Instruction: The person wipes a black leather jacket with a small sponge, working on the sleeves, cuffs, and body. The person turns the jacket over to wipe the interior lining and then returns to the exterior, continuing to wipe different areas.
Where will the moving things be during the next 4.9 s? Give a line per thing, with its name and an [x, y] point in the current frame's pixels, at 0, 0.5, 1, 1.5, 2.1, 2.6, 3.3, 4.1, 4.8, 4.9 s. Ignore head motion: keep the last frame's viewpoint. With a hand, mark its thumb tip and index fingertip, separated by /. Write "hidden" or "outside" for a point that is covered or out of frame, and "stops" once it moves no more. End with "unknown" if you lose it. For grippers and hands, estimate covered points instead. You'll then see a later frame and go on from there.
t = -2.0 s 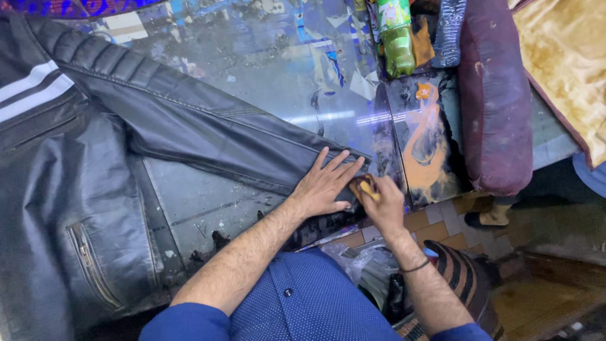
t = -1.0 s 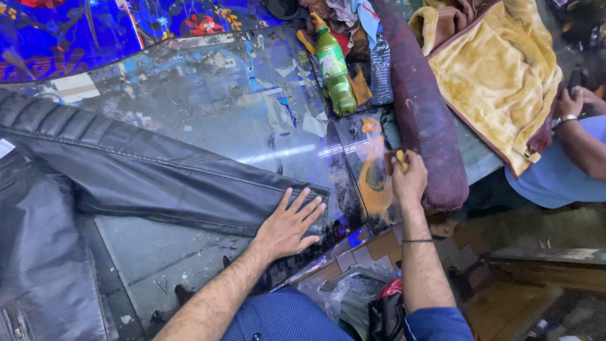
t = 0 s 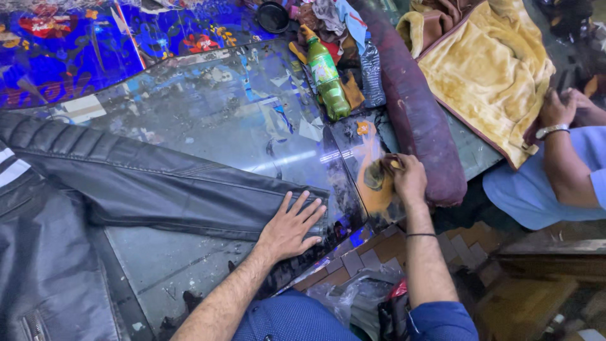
small brown and yellow sponge: [392, 164] [363, 185] [357, 192] [275, 210] [12, 186] [158, 183] [72, 161] [70, 191] outside [1, 199]
left hand: [319, 241]/[322, 207] [312, 242]/[317, 211] [180, 242]/[201, 207] [59, 220]/[84, 183] outside outside outside outside outside outside
right hand: [391, 170]/[386, 161] [361, 186]/[363, 177] [355, 192]/[366, 181] [276, 209]/[280, 201] [39, 202]/[22, 175] [160, 195]/[153, 174] [80, 170]/[70, 149] [75, 204]/[67, 183] outside [11, 214]/outside

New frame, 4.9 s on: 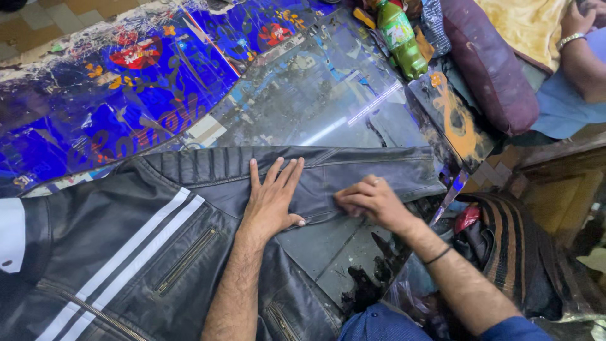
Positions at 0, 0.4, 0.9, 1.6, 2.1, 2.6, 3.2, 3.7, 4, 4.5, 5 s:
small brown and yellow sponge: [347, 203] [331, 216] [415, 184] [430, 163] [343, 195] [407, 191] [432, 221] [365, 268] [370, 257] [342, 222] [288, 204]
black leather jacket with white stripes: [194, 248] [194, 248] [194, 248] [194, 248] [194, 248] [194, 248] [209, 296] [217, 293] [216, 298] [222, 291] [226, 287]
left hand: [304, 226]/[300, 158] [307, 226]/[305, 158] [308, 223]/[311, 156] [316, 197]/[316, 148] [312, 246]/[292, 182] [338, 251]/[316, 215] [349, 318]/[350, 299] [328, 307]/[328, 296] [328, 307]/[329, 295] [352, 309]/[341, 293] [353, 301]/[338, 284]
right hand: [355, 211]/[343, 201] [350, 220]/[341, 209] [422, 188]/[414, 176] [430, 169]/[424, 155] [350, 197]/[340, 185] [406, 191]/[410, 177] [429, 223]/[429, 207] [381, 263]/[373, 256] [379, 254]/[374, 245] [347, 223]/[338, 219] [297, 205]/[284, 193]

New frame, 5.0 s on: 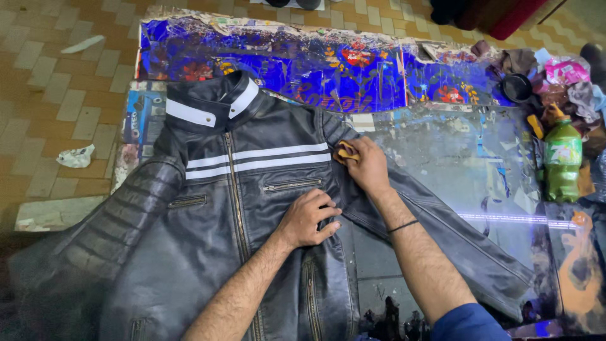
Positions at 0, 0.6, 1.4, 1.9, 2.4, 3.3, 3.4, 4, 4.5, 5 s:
small brown and yellow sponge: [345, 152] [342, 165] [349, 182] [347, 215] [376, 189] [375, 198] [382, 189] [534, 309] [583, 259] outside
black leather jacket with white stripes: [256, 218] [254, 212] [273, 209] [279, 205] [285, 201] [289, 199] [289, 203] [317, 214] [372, 226] [557, 318]
left hand: [338, 227]/[337, 212] [336, 221]/[337, 208] [335, 213]/[338, 204] [330, 210]/[335, 204] [335, 208]/[339, 204] [340, 209]/[341, 204] [341, 211]/[343, 206] [360, 226]/[359, 215] [420, 241]/[411, 228] outside
right hand: [349, 158]/[347, 143] [344, 165]/[337, 157] [368, 192]/[352, 175] [369, 219]/[358, 203] [395, 192]/[390, 176] [406, 204]/[402, 183] [404, 197]/[398, 180] [556, 326]/[558, 314] outside outside

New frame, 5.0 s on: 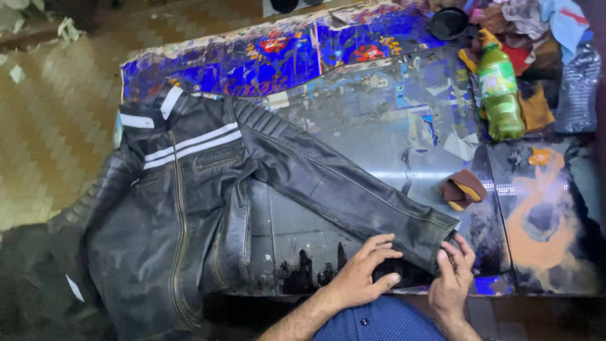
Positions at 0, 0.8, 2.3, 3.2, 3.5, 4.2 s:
small brown and yellow sponge: [463, 189] [463, 189] [463, 189] [463, 189] [456, 191] [461, 243]
black leather jacket with white stripes: [194, 194] [206, 214] [203, 201] [209, 190] [219, 188] [226, 178]
left hand: [396, 280]/[398, 256] [406, 256]/[411, 235] [379, 248]/[378, 233] [387, 238]/[384, 221] [404, 243]/[404, 213] [419, 238]/[425, 228]
right hand: [441, 251]/[442, 241] [436, 252]/[432, 245] [425, 236]/[408, 232] [426, 229]/[426, 211] [451, 206]/[473, 170] [473, 233]/[470, 218]

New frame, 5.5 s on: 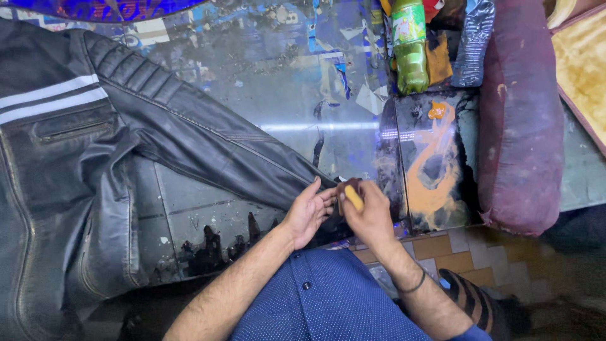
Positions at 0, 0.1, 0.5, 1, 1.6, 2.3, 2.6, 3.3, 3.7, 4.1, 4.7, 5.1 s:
small brown and yellow sponge: [351, 194] [345, 225] [371, 189] [370, 188] [343, 217] [361, 186] [392, 176] [344, 236] [348, 251] [283, 254] [280, 271] [300, 224]
black leather jacket with white stripes: [85, 166] [83, 163] [88, 166] [80, 173] [82, 175] [83, 179] [82, 177] [36, 179] [35, 174] [10, 178] [13, 180] [10, 184]
left hand: [317, 179]/[347, 188] [316, 178]/[348, 188] [310, 180]/[342, 188] [313, 185]/[341, 184] [297, 174]/[332, 174] [297, 171]/[333, 169] [305, 196]/[315, 183] [285, 216]/[305, 197] [257, 218]/[285, 202] [230, 218]/[268, 202] [241, 195]/[280, 189] [242, 195]/[282, 190]
right hand: [345, 195]/[354, 190] [340, 222]/[345, 211] [378, 196]/[367, 181] [380, 199]/[368, 184] [343, 232]/[330, 223] [360, 210]/[345, 202] [388, 191]/[392, 175] [345, 252]/[334, 235] [337, 261]/[341, 245] [278, 260]/[260, 249] [266, 270]/[248, 253] [280, 251]/[259, 236]

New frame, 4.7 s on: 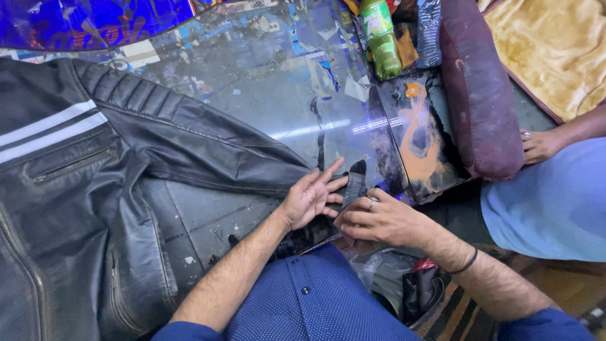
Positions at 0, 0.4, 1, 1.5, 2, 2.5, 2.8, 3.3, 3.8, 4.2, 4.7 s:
small brown and yellow sponge: [356, 235] [361, 191] [398, 211] [367, 232] [374, 218] [357, 189] [357, 183] [360, 193] [392, 213] [368, 225] [371, 193]
black leather jacket with white stripes: [99, 189] [97, 195] [112, 181] [113, 188] [109, 182] [105, 183] [103, 184] [103, 189] [112, 184] stops
left hand: [316, 169]/[341, 160] [317, 168]/[342, 161] [327, 226]/[332, 203] [346, 213]/[356, 195] [336, 169]/[346, 172] [325, 165]/[346, 166] [321, 160]/[343, 159] [325, 166]/[345, 163] [350, 207]/[344, 206] [346, 168]/[355, 174] [334, 158]/[354, 165]
right hand: [362, 224]/[344, 213] [367, 207]/[345, 198] [401, 216]/[397, 201] [377, 244]/[359, 231] [380, 217]/[373, 203] [370, 191]/[356, 185] [369, 188]/[355, 180] [375, 195]/[362, 186] [404, 218]/[394, 200] [379, 226]/[369, 210] [376, 203]/[366, 197]

